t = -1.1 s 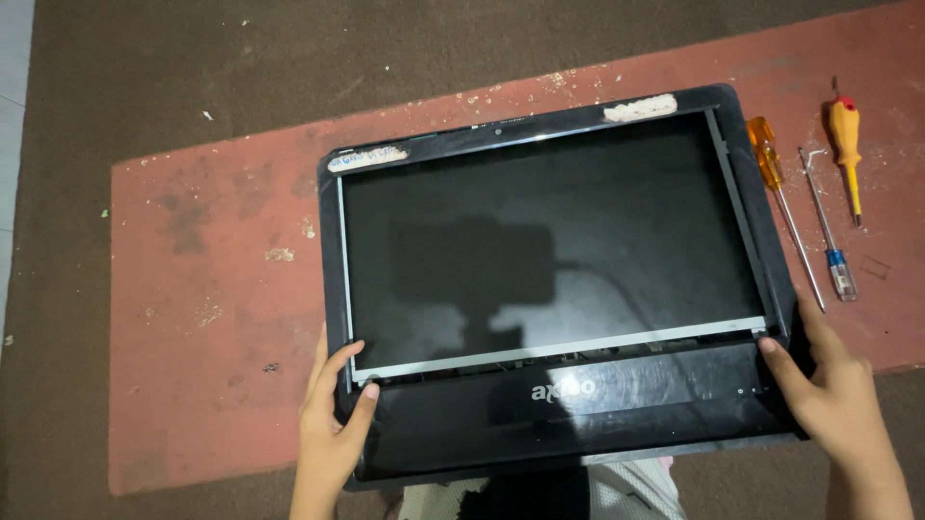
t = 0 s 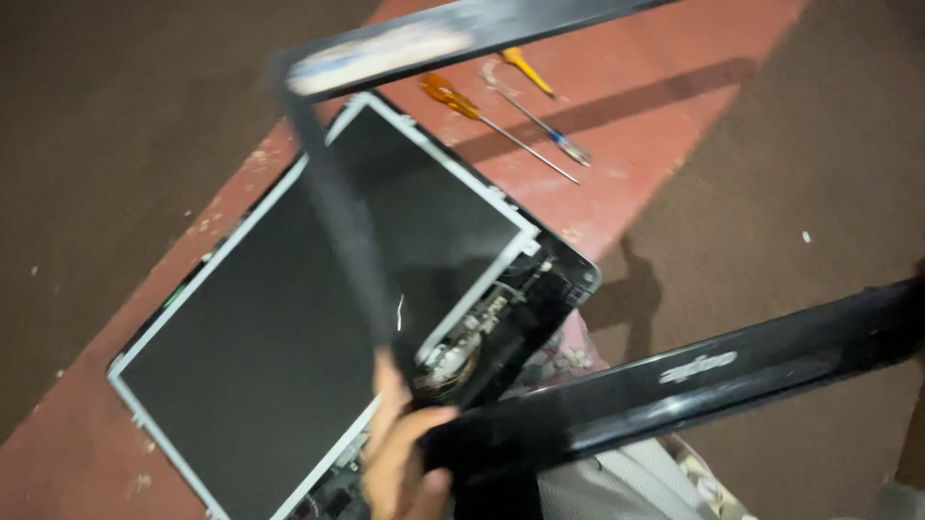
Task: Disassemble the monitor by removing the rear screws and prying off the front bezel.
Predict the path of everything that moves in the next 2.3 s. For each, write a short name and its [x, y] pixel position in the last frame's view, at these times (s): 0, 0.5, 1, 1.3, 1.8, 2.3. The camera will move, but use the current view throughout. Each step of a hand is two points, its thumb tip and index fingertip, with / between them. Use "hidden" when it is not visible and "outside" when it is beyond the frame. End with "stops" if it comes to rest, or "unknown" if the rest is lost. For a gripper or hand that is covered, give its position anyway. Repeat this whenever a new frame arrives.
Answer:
black monitor front bezel: [697, 370] [740, 363] [766, 359] [656, 325] [610, 271] [629, 271]
left hand: [441, 472]/[451, 414] [629, 468]/[637, 418] [642, 469]/[645, 424] [635, 476]/[638, 428] [620, 462]/[622, 413] [607, 469]/[611, 415]

